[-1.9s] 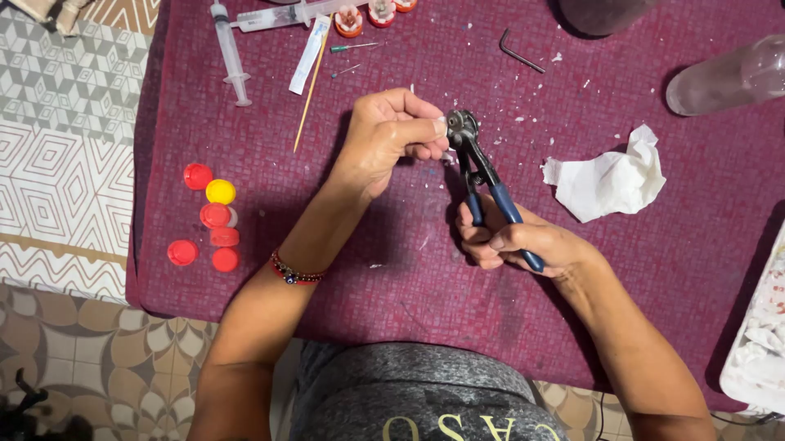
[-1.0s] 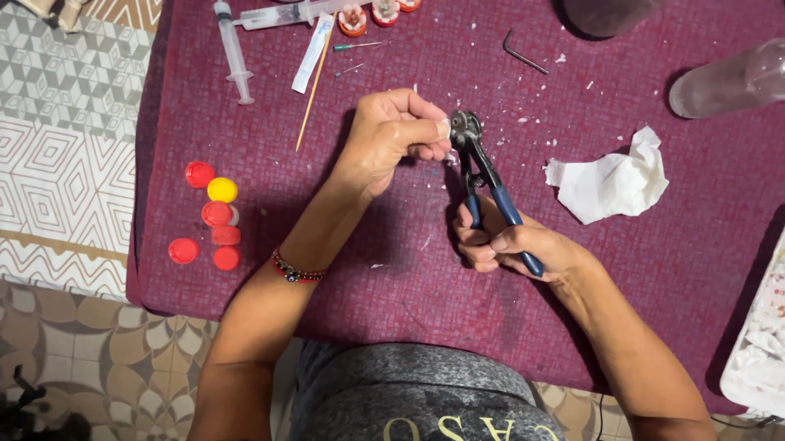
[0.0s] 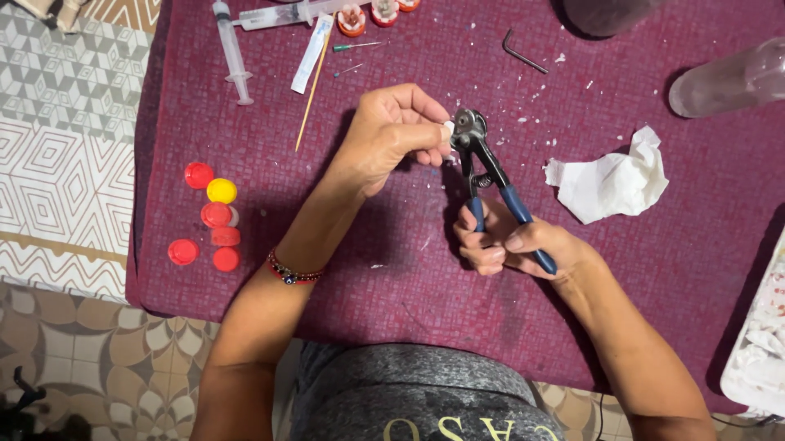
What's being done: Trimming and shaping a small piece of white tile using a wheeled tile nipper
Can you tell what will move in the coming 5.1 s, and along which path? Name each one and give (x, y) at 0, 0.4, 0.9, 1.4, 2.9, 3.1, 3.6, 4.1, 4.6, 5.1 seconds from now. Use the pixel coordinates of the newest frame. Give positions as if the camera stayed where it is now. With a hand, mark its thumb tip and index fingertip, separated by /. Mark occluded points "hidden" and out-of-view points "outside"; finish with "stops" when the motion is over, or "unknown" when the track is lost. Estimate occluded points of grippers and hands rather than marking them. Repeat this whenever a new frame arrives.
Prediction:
right hand: (509, 253)/(464, 228) (508, 263)/(461, 230) (497, 254)/(463, 227) (496, 243)/(485, 221) (502, 262)/(464, 226) (502, 264)/(462, 228) (485, 248)/(471, 231) (513, 257)/(463, 227) (508, 261)/(464, 228) (500, 263)/(461, 231)

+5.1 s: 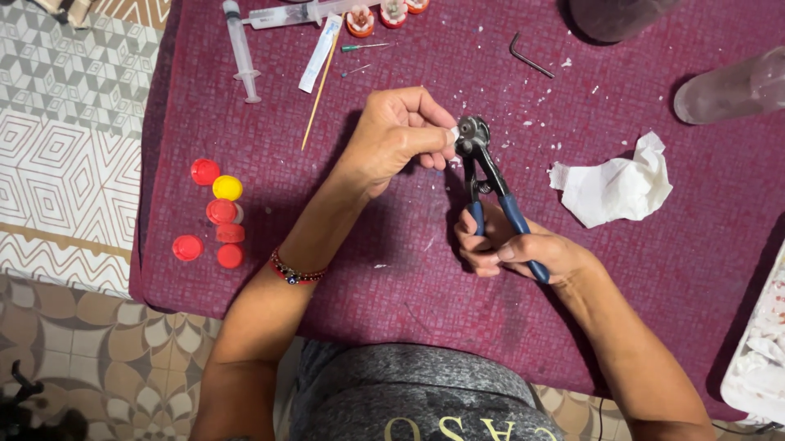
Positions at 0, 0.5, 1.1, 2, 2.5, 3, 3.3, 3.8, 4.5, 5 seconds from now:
blue-handled wheeled tile nipper: (486, 184) (486, 184) (484, 186) (483, 187) (498, 173) (584, 99) (585, 98) (567, 107) (562, 110) (574, 103)
small white tile piece: (453, 134) (455, 133) (454, 135) (455, 135) (460, 125) (480, 164) (488, 162) (492, 164) (490, 156) (476, 123)
left hand: (447, 142)/(455, 124) (449, 143)/(457, 124) (449, 144)/(457, 126) (448, 144)/(457, 126) (462, 130)/(462, 114) (479, 169)/(486, 124) (486, 171)/(491, 128) (491, 173)/(505, 133) (487, 165)/(499, 140) (455, 126)/(480, 113)
right hand: (503, 265)/(465, 232) (502, 266)/(467, 231) (497, 272)/(462, 232) (499, 273)/(463, 235) (496, 248)/(480, 222) (483, 161)/(520, 136) (497, 160)/(526, 137) (499, 163)/(513, 138) (493, 162)/(502, 138) (503, 169)/(519, 131)

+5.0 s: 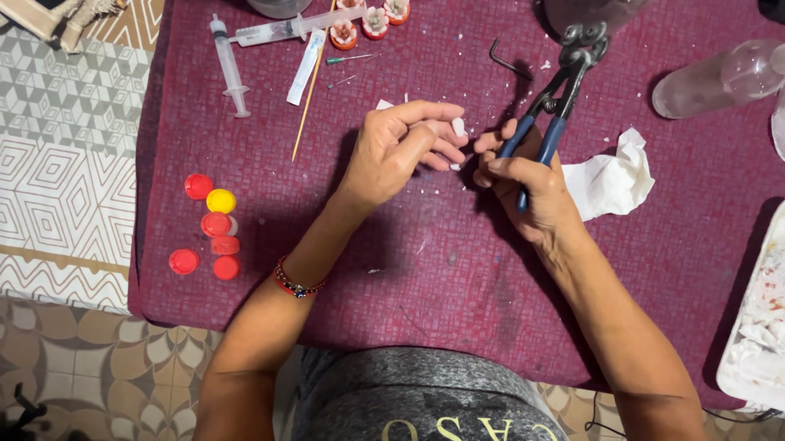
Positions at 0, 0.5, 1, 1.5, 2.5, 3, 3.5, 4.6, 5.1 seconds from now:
blue-handled wheeled tile nipper: (552, 103) (493, 143) (488, 163) (475, 179) (476, 181) (477, 183) (478, 181) (476, 183) (490, 167)
small white tile piece: (459, 126) (437, 124) (433, 124) (433, 135) (436, 142) (437, 143) (435, 140) (432, 140) (430, 126)
left hand: (438, 130)/(462, 116) (434, 120)/(437, 111) (431, 126)/(435, 115) (432, 137)/(433, 125) (431, 144)/(435, 132) (434, 145)/(436, 132) (432, 141)/(435, 130) (427, 143)/(431, 131) (428, 128)/(439, 119)
right hand: (488, 170)/(501, 132) (486, 214)/(473, 188) (497, 230)/(494, 217) (500, 247)/(476, 227) (500, 249)/(495, 229) (495, 251)/(499, 227) (489, 243)/(482, 230) (497, 252)/(476, 232) (515, 232)/(487, 208)

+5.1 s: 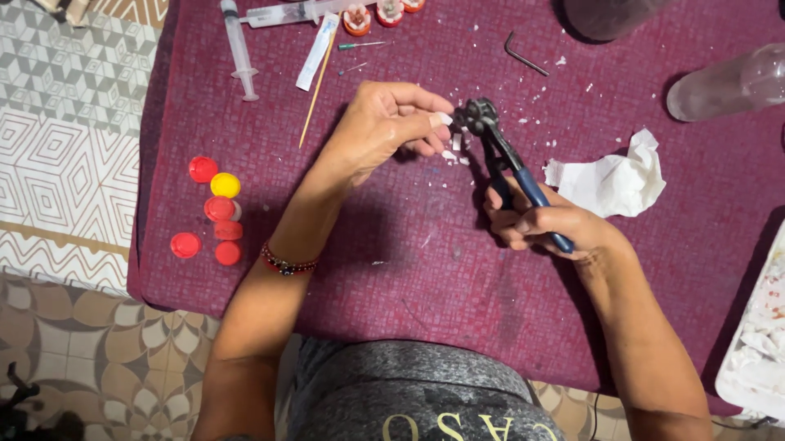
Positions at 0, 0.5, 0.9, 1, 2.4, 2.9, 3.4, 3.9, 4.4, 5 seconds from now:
blue-handled wheeled tile nipper: (503, 163) (491, 177) (488, 180) (488, 182) (494, 169) (495, 169) (489, 181) stops
small white tile piece: (444, 119) (443, 128) (439, 131) (441, 134) (443, 125) (444, 125) (446, 134) stops
left hand: (442, 120)/(453, 111) (441, 130)/(444, 125) (441, 135)/(442, 132) (439, 137)/(444, 135) (441, 126)/(449, 120) (444, 125)/(444, 121) (447, 134)/(453, 122) stops
right hand: (525, 230)/(497, 205) (521, 247)/(484, 220) (519, 250)/(478, 222) (518, 252)/(477, 224) (512, 235)/(487, 211) (512, 238)/(487, 211) (515, 253)/(480, 227) (514, 249)/(492, 231) (502, 247)/(487, 224) (516, 242)/(484, 224)

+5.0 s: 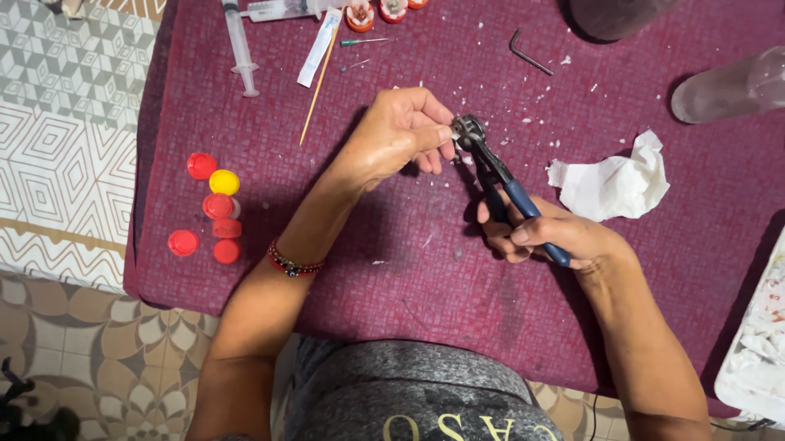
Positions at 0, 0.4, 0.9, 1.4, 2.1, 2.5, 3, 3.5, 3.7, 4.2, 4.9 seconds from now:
blue-handled wheeled tile nipper: (493, 176) (492, 178) (492, 177) (491, 174) (494, 176) (491, 180) (490, 180) (492, 173) (497, 168) (534, 121) (524, 124)
small white tile piece: (451, 132) (449, 134) (449, 132) (447, 130) (449, 128) (448, 133) (447, 134) (444, 124) stops
left hand: (449, 133)/(454, 120) (449, 135)/(455, 120) (448, 134)/(456, 120) (447, 130)/(456, 115) (449, 132)/(448, 124) (446, 138)/(445, 126) (445, 137)/(444, 130) (448, 125)/(444, 123) (447, 119)/(443, 96) (437, 125)/(456, 110) (448, 123)/(451, 115)
right hand: (517, 243)/(485, 224) (507, 241)/(505, 234) (503, 240)/(499, 238) (496, 236)/(492, 225) (523, 239)/(489, 217) (523, 247)/(482, 223) (516, 244)/(490, 224) (498, 233)/(497, 217) (500, 229)/(501, 213) (507, 199)/(503, 167) (507, 194)/(499, 171)

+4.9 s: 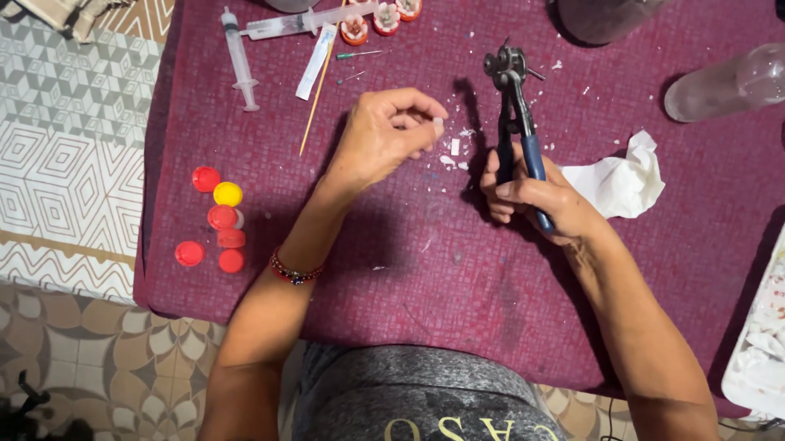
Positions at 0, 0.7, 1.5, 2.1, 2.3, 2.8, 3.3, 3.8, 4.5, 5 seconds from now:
small white tile piece: (438, 123) (409, 98) (415, 134) stops
left hand: (443, 127)/(445, 119) (413, 93)/(410, 96) (399, 99)/(409, 95) (383, 148)/(397, 138) (397, 160)/(397, 141) (396, 126)/(380, 134) (388, 127)/(398, 123) (387, 144)/(393, 133) (386, 121)/(385, 128) (384, 120)/(402, 120)

